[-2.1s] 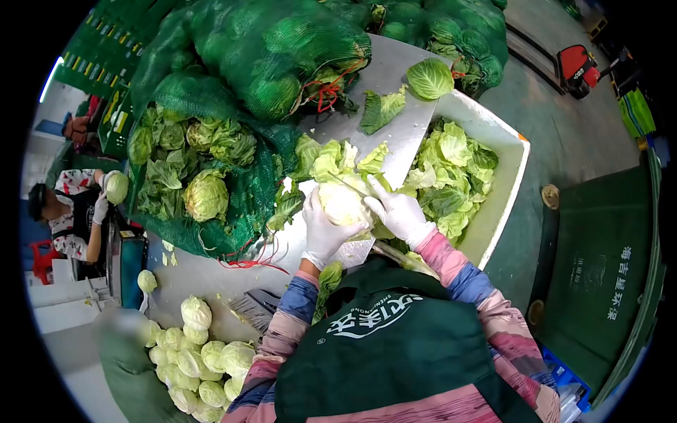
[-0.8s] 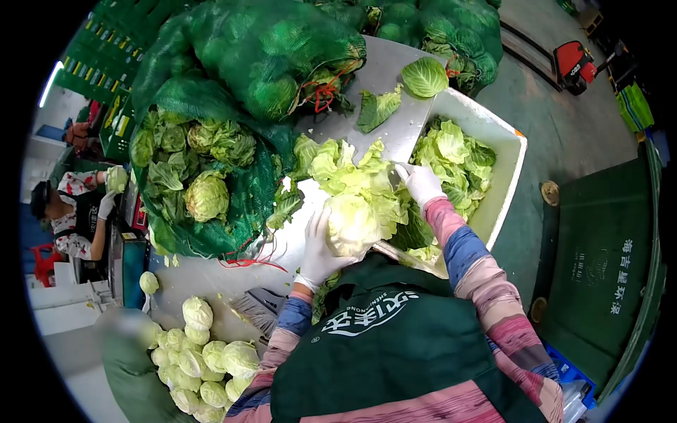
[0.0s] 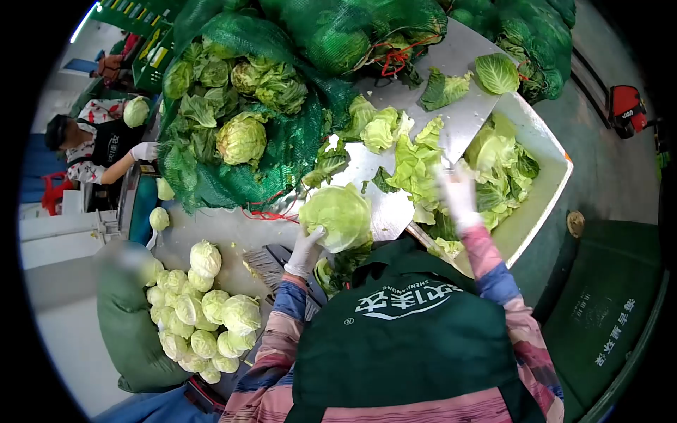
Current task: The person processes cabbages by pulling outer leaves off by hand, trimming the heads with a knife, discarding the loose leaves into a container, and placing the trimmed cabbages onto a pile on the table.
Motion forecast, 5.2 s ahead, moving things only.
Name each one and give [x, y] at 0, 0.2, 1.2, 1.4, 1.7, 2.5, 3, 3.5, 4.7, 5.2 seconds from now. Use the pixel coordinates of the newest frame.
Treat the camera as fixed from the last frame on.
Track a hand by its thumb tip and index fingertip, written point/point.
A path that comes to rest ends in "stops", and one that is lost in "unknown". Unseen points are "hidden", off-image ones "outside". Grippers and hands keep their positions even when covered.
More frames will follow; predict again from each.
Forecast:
curved knife with wooden handle: [444, 159] [360, 179] [387, 154] [396, 166] [342, 182] [336, 214] [434, 175] [396, 198] [435, 158] [433, 147]
large pale green cabbage: [336, 217] [341, 216] [335, 213] [328, 210] [317, 210] [321, 208] [241, 227] [181, 204] stops
yellowish green cabbage: [241, 140] [241, 140] [241, 140] [241, 140] [241, 140] [241, 140] [241, 140] [242, 139] [412, 152] [414, 149]
left hand: [322, 228]/[315, 209] [330, 225]/[323, 204] [298, 225]/[335, 212] [293, 225]/[328, 209] [286, 224]/[319, 206] [292, 221]/[325, 199] [231, 251]/[251, 217] [216, 136]/[229, 139] [421, 170]/[394, 122] [425, 173]/[397, 123]
right hand: [434, 170]/[442, 160] [363, 197]/[365, 189] [386, 178]/[386, 183] [398, 187]/[398, 187] [330, 201]/[337, 175] [328, 228]/[331, 215] [433, 195]/[433, 199] [400, 223]/[397, 210] [440, 182]/[448, 180] [441, 164]/[448, 160]

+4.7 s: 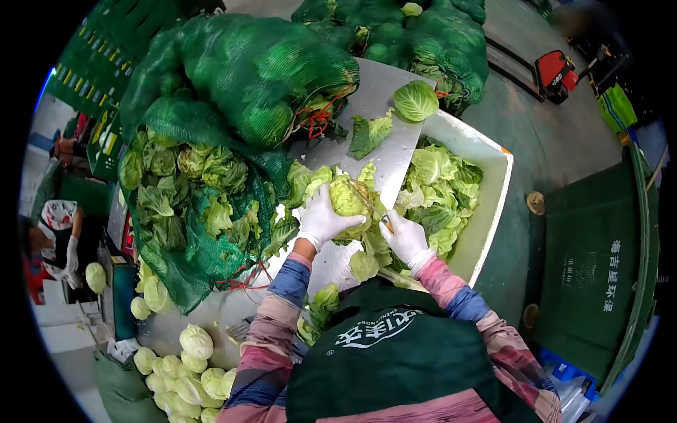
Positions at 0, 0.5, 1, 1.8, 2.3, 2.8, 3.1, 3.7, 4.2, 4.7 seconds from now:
curved knife with wooden handle: [371, 205] [368, 195] [360, 201] [348, 211] [362, 200] [368, 202] [371, 207] [355, 242] [385, 208] [347, 236]
yellowish green cabbage: [350, 204] [353, 201] [356, 214] [339, 225] [342, 242] [322, 253] [342, 248] [348, 239] [335, 246] [333, 242]
left hand: [361, 221]/[326, 184] [366, 221]/[329, 184] [366, 241]/[333, 202] [345, 224]/[310, 217] [349, 261]/[314, 239] [319, 278]/[297, 259] [336, 261]/[298, 224] [360, 258]/[331, 220] [340, 264]/[312, 231] [342, 247]/[304, 234]
right hand: [381, 225]/[388, 220] [379, 208]/[385, 202] [392, 212]/[393, 211] [360, 221]/[375, 224] [369, 206]/[386, 212] [376, 211]/[391, 217] [376, 225]/[383, 232] [367, 260]/[379, 261] [390, 217]/[395, 231] [358, 252]/[372, 256]

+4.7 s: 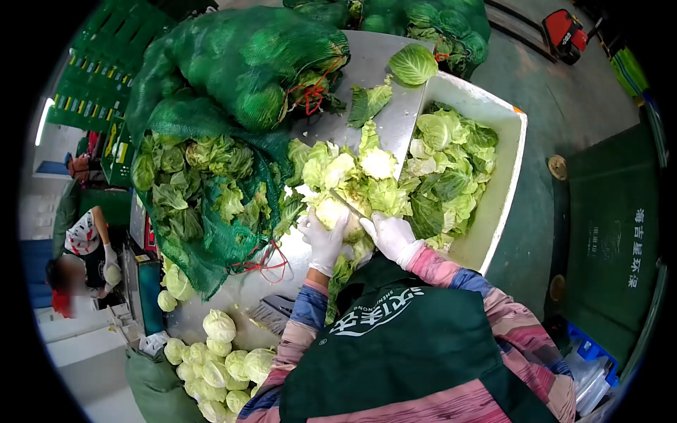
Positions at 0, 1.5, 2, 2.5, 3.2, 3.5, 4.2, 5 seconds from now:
curved knife with wooden handle: [350, 206] [349, 183] [322, 172] [327, 185] [393, 155] [383, 155] [376, 172] [361, 178]
yellowish green cabbage: [338, 214] [325, 221] [335, 224] [334, 226] [343, 219] [368, 184] [374, 183] [362, 194]
left hand: [347, 218]/[309, 208] [335, 228]/[302, 218] [351, 242]/[309, 216] [348, 247]/[307, 215] [325, 218]/[341, 209] [375, 216]/[332, 175] [389, 205]/[362, 163] [372, 217]/[342, 178]
right hand: [361, 222]/[377, 226] [356, 213]/[368, 180] [328, 200]/[344, 183] [344, 216]/[350, 196] [379, 169]/[393, 147] [384, 170]/[394, 165] [386, 187]/[395, 167] [370, 194]/[385, 172]

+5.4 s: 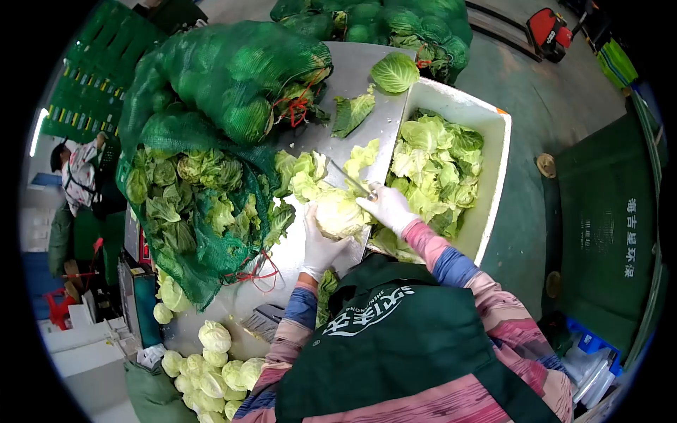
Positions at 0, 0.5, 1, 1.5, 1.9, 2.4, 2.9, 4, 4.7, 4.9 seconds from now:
curved knife with wooden handle: [352, 181] [357, 207] [349, 194] [353, 185] [361, 178] [369, 203] [385, 179] [350, 219] [282, 268] [334, 190]
yellowish green cabbage: [340, 214] [321, 219] [316, 221] [330, 225] [336, 227] [316, 236] [216, 287] [161, 315] stops
leafy green cabbage: hidden hidden hidden hidden hidden hidden [167, 243] [183, 236] [302, 218] [326, 223]
left hand: [349, 236]/[315, 205] [329, 224]/[305, 219] [301, 222]/[307, 216] [326, 233]/[315, 217] [347, 250]/[319, 215] [300, 240]/[307, 227] [204, 303]/[206, 283] [178, 230]/[172, 236] [295, 228]/[301, 220] [338, 223]/[332, 209]
right hand: [360, 198]/[369, 189] [349, 220]/[361, 177] [353, 219]/[358, 188] [349, 211]/[352, 176] [372, 198]/[379, 195] [359, 208]/[363, 197] [397, 196]/[399, 190] [364, 236]/[366, 227] [282, 278]/[265, 252] [340, 214]/[340, 186]

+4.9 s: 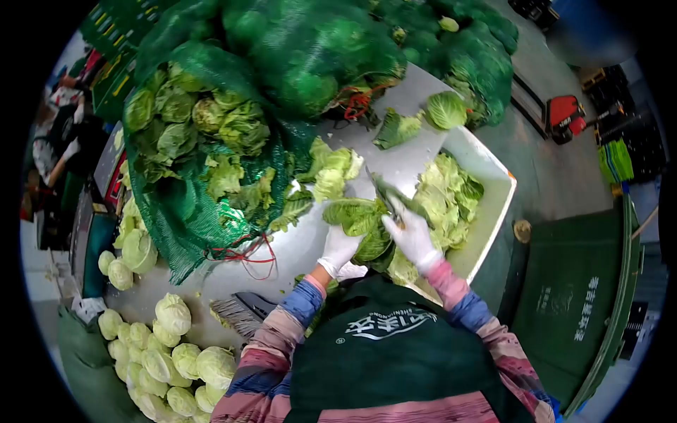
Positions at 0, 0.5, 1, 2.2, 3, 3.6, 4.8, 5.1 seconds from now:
curved knife with wooden handle: [382, 197] [406, 188] [400, 241] [415, 210] [402, 187] [377, 206] [407, 205] [385, 201]
leafy green cabbage: [362, 226] [385, 240] [387, 242] [371, 226] [371, 226] [371, 214] [360, 219] [368, 210]
left hand: [368, 230]/[363, 214] [381, 255]/[367, 216] [383, 260]/[367, 219] [374, 235]/[345, 217] [374, 235]/[347, 206] [378, 225]/[355, 200] [353, 224]/[357, 222] [376, 226]/[345, 193]
right hand: [381, 222]/[389, 195] [402, 210]/[416, 203] [408, 260]/[411, 254] [414, 226]/[414, 219] [404, 202]/[407, 196] [389, 220]/[393, 197] [399, 205]/[404, 195] [388, 216]/[388, 203]

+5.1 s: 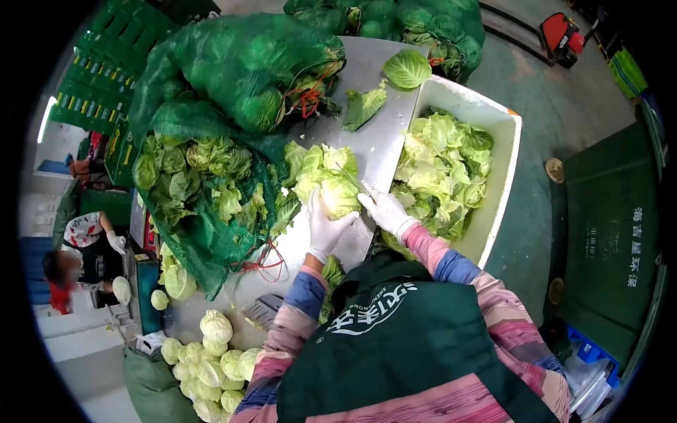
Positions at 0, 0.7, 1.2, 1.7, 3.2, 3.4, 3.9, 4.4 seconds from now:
curved knife with wooden handle: [355, 183] [376, 161] [363, 187] hidden [374, 172] [340, 185] [343, 198] [351, 181]
leafy green cabbage: [338, 197] [354, 201] [347, 201] [346, 208] [337, 215] [338, 210] [346, 222] [348, 230]
left hand: [349, 210]/[309, 188] [364, 225]/[335, 184] [358, 221]/[334, 182] [353, 231]/[320, 198] [347, 237]/[314, 203] [351, 222]/[314, 202] [360, 235]/[324, 202] [351, 252]/[331, 211]
right hand: [359, 197]/[363, 183] [383, 171]/[389, 178] [362, 201]/[367, 175] [402, 167]/[406, 169] [378, 186]/[389, 169] [346, 203]/[358, 170] [351, 208]/[349, 196] [349, 205]/[364, 189]

